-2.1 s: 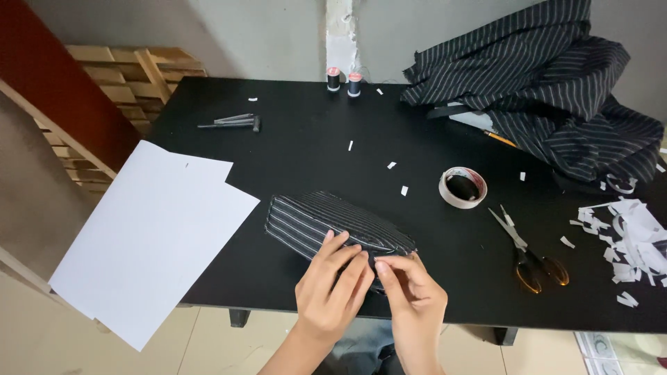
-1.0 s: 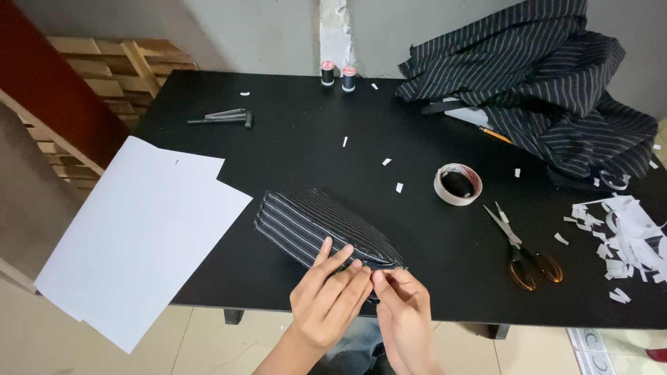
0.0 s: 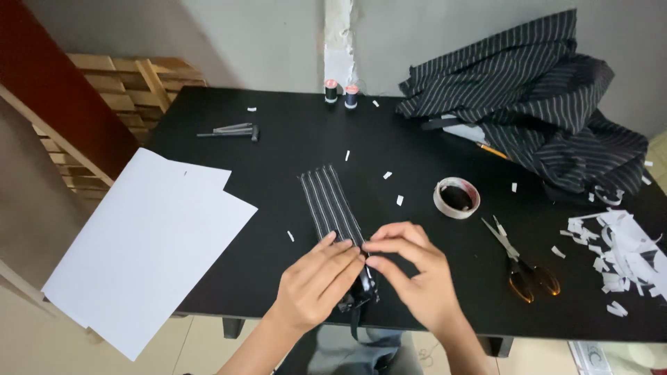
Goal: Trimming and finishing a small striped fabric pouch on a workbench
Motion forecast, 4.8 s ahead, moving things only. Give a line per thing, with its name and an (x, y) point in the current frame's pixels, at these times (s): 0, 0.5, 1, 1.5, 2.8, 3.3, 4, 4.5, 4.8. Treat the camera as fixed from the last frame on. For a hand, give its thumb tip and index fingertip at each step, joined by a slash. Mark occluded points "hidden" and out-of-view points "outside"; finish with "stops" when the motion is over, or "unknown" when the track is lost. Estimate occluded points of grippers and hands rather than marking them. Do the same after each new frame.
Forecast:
small black striped fabric pouch: (337, 229) (333, 223) (338, 225) (340, 225) (341, 220) (344, 224) (334, 199) (334, 188) (333, 187)
sewing needle: (365, 252) (365, 253) (365, 255) (365, 256) hidden (361, 250) (570, 272) (459, 260) (425, 256)
left hand: (359, 263)/(361, 259) (346, 260)/(345, 257) (354, 261)/(352, 257) (355, 266)/(355, 257) (355, 239)/(355, 244) (362, 250)/(357, 251) (344, 207)/(343, 221) (370, 220)/(369, 219) (367, 218)/(367, 218)
right hand: (370, 258)/(364, 248) (587, 247)/(581, 245) (419, 257)/(412, 255) (381, 248)/(372, 258) (396, 230)/(407, 204) (370, 252)/(370, 260) (589, 270)/(567, 269) (466, 266)/(460, 260) (529, 279)/(535, 268)

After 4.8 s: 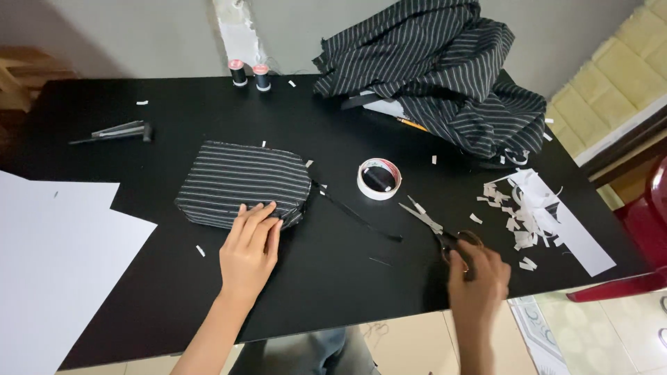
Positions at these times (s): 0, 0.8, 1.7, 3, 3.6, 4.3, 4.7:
small black striped fabric pouch: (245, 186) (234, 170) (243, 175) (205, 169) stops
scissors with amber and black handles: (443, 235) (361, 295) (276, 256) (393, 277) (481, 233) stops
sewing needle: (379, 261) (379, 261) (379, 261) (337, 256) (290, 261) hidden hidden
left hand: (277, 220)/(277, 221) (245, 194)/(249, 193) (264, 199)/(267, 198) (316, 227)/(309, 249) (291, 206)/(296, 226) (286, 223)/(287, 241) (293, 223)/(298, 241)
right hand: (450, 254)/(455, 242) (374, 319)/(350, 325) (272, 255)/(269, 299) (423, 274)/(406, 318) (467, 249)/(495, 238) (414, 248)/(412, 249) (505, 249)/(503, 264)

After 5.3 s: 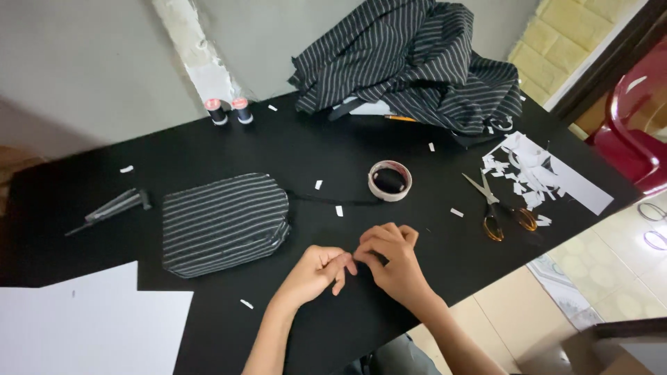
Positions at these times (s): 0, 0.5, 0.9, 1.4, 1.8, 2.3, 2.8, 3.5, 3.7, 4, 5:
left hand: (350, 255)/(353, 279) (352, 255)/(358, 275) (416, 300)/(417, 325) (402, 301)/(405, 326) (379, 291)/(388, 316) (334, 246)/(344, 250) (333, 247)/(341, 243) (322, 249)/(332, 248) stops
right hand: (363, 250)/(360, 262) (484, 212)/(475, 234) (427, 296)/(430, 305) (504, 283)/(498, 292) (617, 232)/(588, 250) (606, 94)/(603, 112) (633, 65)/(664, 17) (387, 193)/(388, 185) (384, 195)/(389, 192) (396, 175)/(397, 172) (385, 176)/(381, 166)

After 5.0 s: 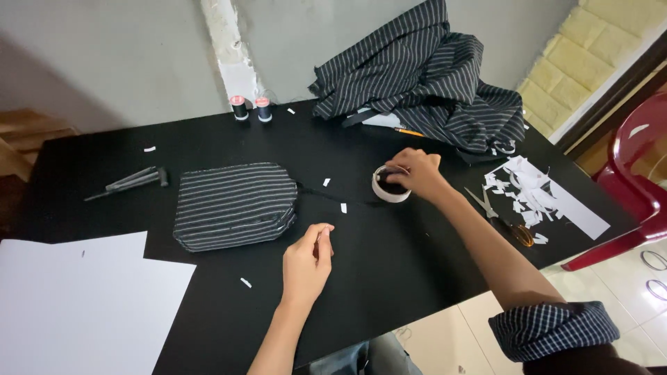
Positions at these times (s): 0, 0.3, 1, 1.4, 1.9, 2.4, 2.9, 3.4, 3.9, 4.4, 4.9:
black thread spool with white ends: (392, 181) (401, 155) (329, 205) (323, 215) (330, 216) (327, 215) (370, 207) (396, 171) (410, 198) stops
left hand: (325, 233)/(334, 232) (319, 229)/(330, 227) (315, 223)/(313, 213) (319, 225)/(316, 223) (320, 223)/(316, 215) (316, 227)/(317, 224) (277, 229)/(276, 223) (193, 252)/(194, 263) (328, 282)/(335, 288) outside (289, 374)/(291, 344)
right hand: (389, 177)/(386, 168) (385, 166)/(390, 157) (333, 197)/(319, 188) (320, 214)/(315, 207) (326, 215)/(321, 212) (329, 204)/(317, 207) (356, 204)/(354, 192) (391, 176)/(387, 166) (334, 301)/(313, 255) outside (430, 358)/(422, 339)

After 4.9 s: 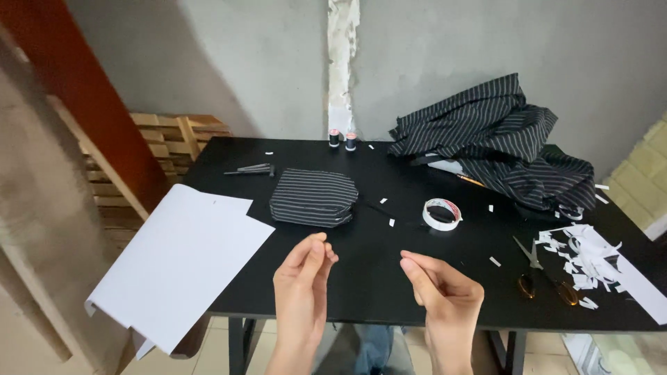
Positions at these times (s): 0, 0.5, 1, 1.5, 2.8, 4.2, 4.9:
left hand: (321, 246)/(327, 237) (369, 261)/(371, 252) (361, 256)/(362, 254) (352, 253)/(355, 255) (360, 256)/(363, 261) (364, 262)/(371, 256) (363, 262)/(368, 255)
right hand: (404, 266)/(403, 255) (389, 267)/(391, 258) (379, 284)/(383, 273) (390, 282)/(392, 272) (390, 276)/(392, 267) (384, 263)/(381, 255) (360, 263)/(362, 253)

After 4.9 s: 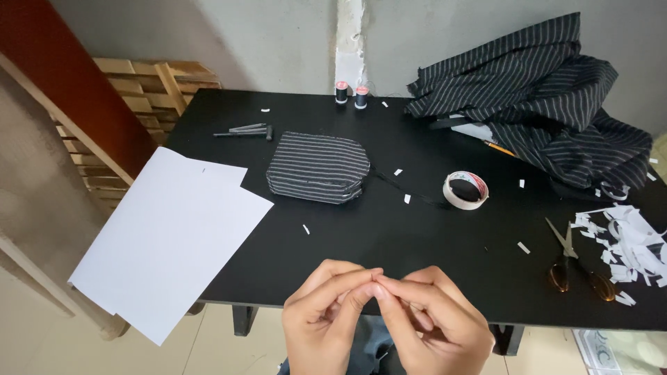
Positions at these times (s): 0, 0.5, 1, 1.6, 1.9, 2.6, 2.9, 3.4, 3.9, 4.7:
left hand: (377, 282)/(383, 273) (371, 285)/(378, 278) (359, 289)/(374, 283) (354, 289)/(373, 283) (354, 288)/(376, 285) (352, 293)/(373, 287) (360, 292)/(376, 292) (362, 289)/(379, 290) (357, 290)/(377, 291) (359, 291)/(378, 296)
right hand: (373, 286)/(377, 276) (369, 286)/(366, 285) (398, 323)/(367, 293) (370, 297)/(361, 293) (368, 299)/(363, 289) (369, 303)/(364, 290) (370, 302)/(364, 289) (374, 303)/(369, 290) (374, 307)/(370, 290) (370, 301)/(368, 286)

